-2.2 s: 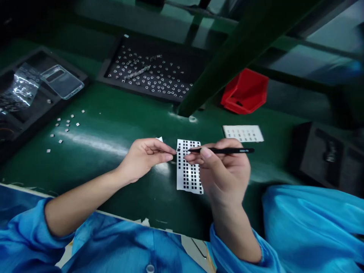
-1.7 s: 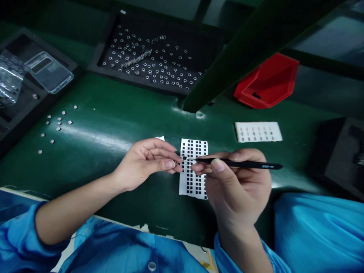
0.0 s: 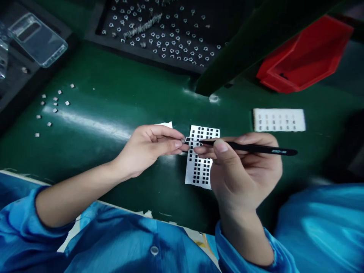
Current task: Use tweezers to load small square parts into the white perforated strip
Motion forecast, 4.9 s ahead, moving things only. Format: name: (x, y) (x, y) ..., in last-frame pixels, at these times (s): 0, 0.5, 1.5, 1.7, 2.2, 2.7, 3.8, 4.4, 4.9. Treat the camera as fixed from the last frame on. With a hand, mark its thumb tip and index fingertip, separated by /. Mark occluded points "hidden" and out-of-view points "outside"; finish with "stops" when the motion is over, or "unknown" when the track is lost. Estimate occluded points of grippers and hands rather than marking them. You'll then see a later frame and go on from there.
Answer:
black tweezers: (245, 147) (234, 143) (229, 142) (229, 141) (227, 141) (230, 142) (230, 144) (224, 143) (220, 145)
small square metal part: (184, 141) (184, 138) (181, 138) (182, 138) (180, 139) (182, 140) (183, 137) (180, 136) (178, 135)
left hand: (187, 143)/(184, 138) (178, 136)/(181, 134) (177, 135)/(182, 134) (178, 135)/(182, 134) (179, 137)/(184, 134) (183, 135)/(183, 135) (179, 132)/(180, 131) (175, 128)/(179, 128) (174, 127)/(178, 127)
right hand: (216, 140)/(238, 142) (207, 137)/(228, 138) (206, 138)/(223, 137) (207, 138)/(224, 136) (206, 138)/(221, 135) (207, 139)/(224, 137) (208, 138)/(226, 139) (203, 137)/(220, 139) (200, 137)/(216, 140)

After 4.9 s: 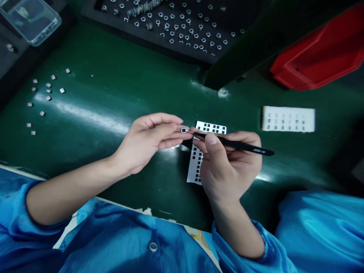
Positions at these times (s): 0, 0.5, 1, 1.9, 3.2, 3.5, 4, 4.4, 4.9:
black tweezers: (231, 143) (230, 143) (232, 145) (248, 149) (250, 151) (257, 154) (278, 161) (256, 161) (284, 168)
small square metal part: (184, 130) (183, 130) (183, 130) (176, 144) hidden hidden hidden hidden hidden
left hand: (180, 122)/(184, 122) (180, 122)/(184, 122) (178, 123)/(183, 122) (190, 142)/(172, 130) outside outside (50, 22)/(54, 29) (72, 81)/(63, 77) (81, 70)/(92, 77)
right hand: (209, 133)/(226, 137) (207, 134)/(226, 137) (207, 135)/(226, 139) (221, 139)/(240, 144) (227, 145)/(229, 146) (236, 144)/(236, 148) (262, 149)/(252, 148) (237, 153)/(235, 149) (263, 154)/(259, 151)

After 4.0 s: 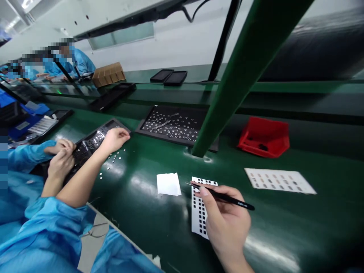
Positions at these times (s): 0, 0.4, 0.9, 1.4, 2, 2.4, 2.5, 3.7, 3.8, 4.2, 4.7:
black tweezers: (220, 196) (211, 197) (220, 199) (234, 216) (223, 211) (223, 212) (222, 212) (212, 184) (212, 185) (211, 187) (209, 188)
left hand: (129, 137)/(129, 137) (127, 153)/(124, 151) (134, 150)/(138, 152) (180, 218)/(190, 228) (181, 222)/(189, 227) (182, 223)/(190, 229) (182, 223)/(190, 229) (180, 182)/(180, 181) (180, 182)/(180, 180) stops
right hand: (202, 186)/(213, 191) (194, 188)/(206, 192) (200, 187)/(213, 191) (210, 209)/(222, 212) (203, 204)/(215, 207) (204, 204)/(217, 207) (203, 204)/(217, 207) (198, 180)/(211, 183) (199, 180)/(211, 184) (197, 181)/(209, 186) (195, 183)/(207, 187)

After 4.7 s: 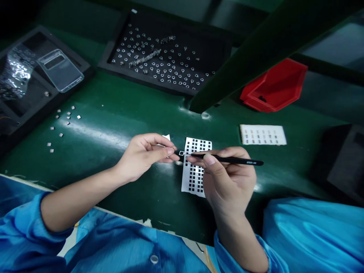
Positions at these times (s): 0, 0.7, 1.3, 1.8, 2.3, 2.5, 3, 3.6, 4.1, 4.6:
black tweezers: (225, 159) (216, 156) (215, 157) (214, 156) (210, 155) (210, 155) (208, 155) (209, 155) (210, 156) (220, 156)
left hand: (178, 150)/(173, 147) (173, 149)/(178, 147) (176, 152)/(178, 150) (178, 151)/(178, 148) (175, 139)/(177, 142) (174, 135)/(176, 141) (176, 134)/(177, 141) (175, 136)/(177, 141) (176, 143)/(177, 143) (175, 158)/(171, 162)
right hand: (204, 153)/(218, 155) (195, 154)/(208, 152) (196, 156)/(210, 153) (195, 152)/(209, 151) (192, 152)/(205, 151) (190, 151)/(204, 151) (190, 151)/(203, 151) (190, 152)/(203, 151) (191, 151)/(206, 151) (203, 152)/(213, 151)

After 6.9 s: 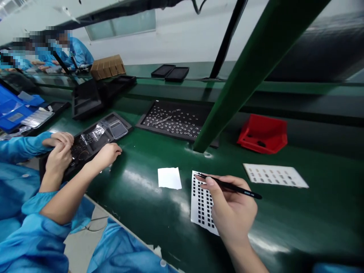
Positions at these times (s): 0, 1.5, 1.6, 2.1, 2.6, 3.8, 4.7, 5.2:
black tweezers: (227, 186) (221, 198) (221, 198) (221, 197) (224, 198) (201, 178) (214, 179) (214, 179)
left hand: (121, 152)/(123, 155) (183, 204)/(193, 209) (183, 204)/(193, 209) (184, 205)/(194, 209) (184, 204)/(190, 207) (184, 182)/(185, 180) (182, 178)/(184, 174) (184, 181)/(185, 174)
right hand: (208, 176)/(219, 181) (205, 192)/(216, 196) (206, 192)/(217, 196) (205, 192)/(218, 195) (210, 193)/(223, 196) (194, 176)/(201, 178) (200, 173)/(214, 176) (202, 173)/(216, 176)

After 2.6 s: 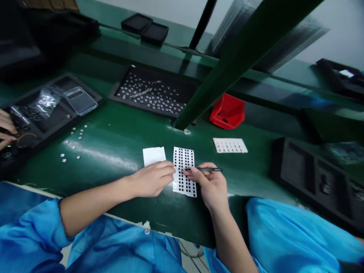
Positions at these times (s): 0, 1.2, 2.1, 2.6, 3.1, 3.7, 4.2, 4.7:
black tweezers: (201, 169) (188, 155) (198, 155) (200, 154) (191, 155) stops
left hand: (168, 180)/(172, 182) (169, 161)/(169, 158) (167, 158)/(169, 153) (169, 160)/(170, 153) (163, 154)/(166, 151) stops
right hand: (191, 167)/(199, 167) (182, 154)/(186, 155) (186, 150)/(197, 152) (189, 151)/(199, 152) (179, 154)/(188, 153) (175, 155)/(185, 155) stops

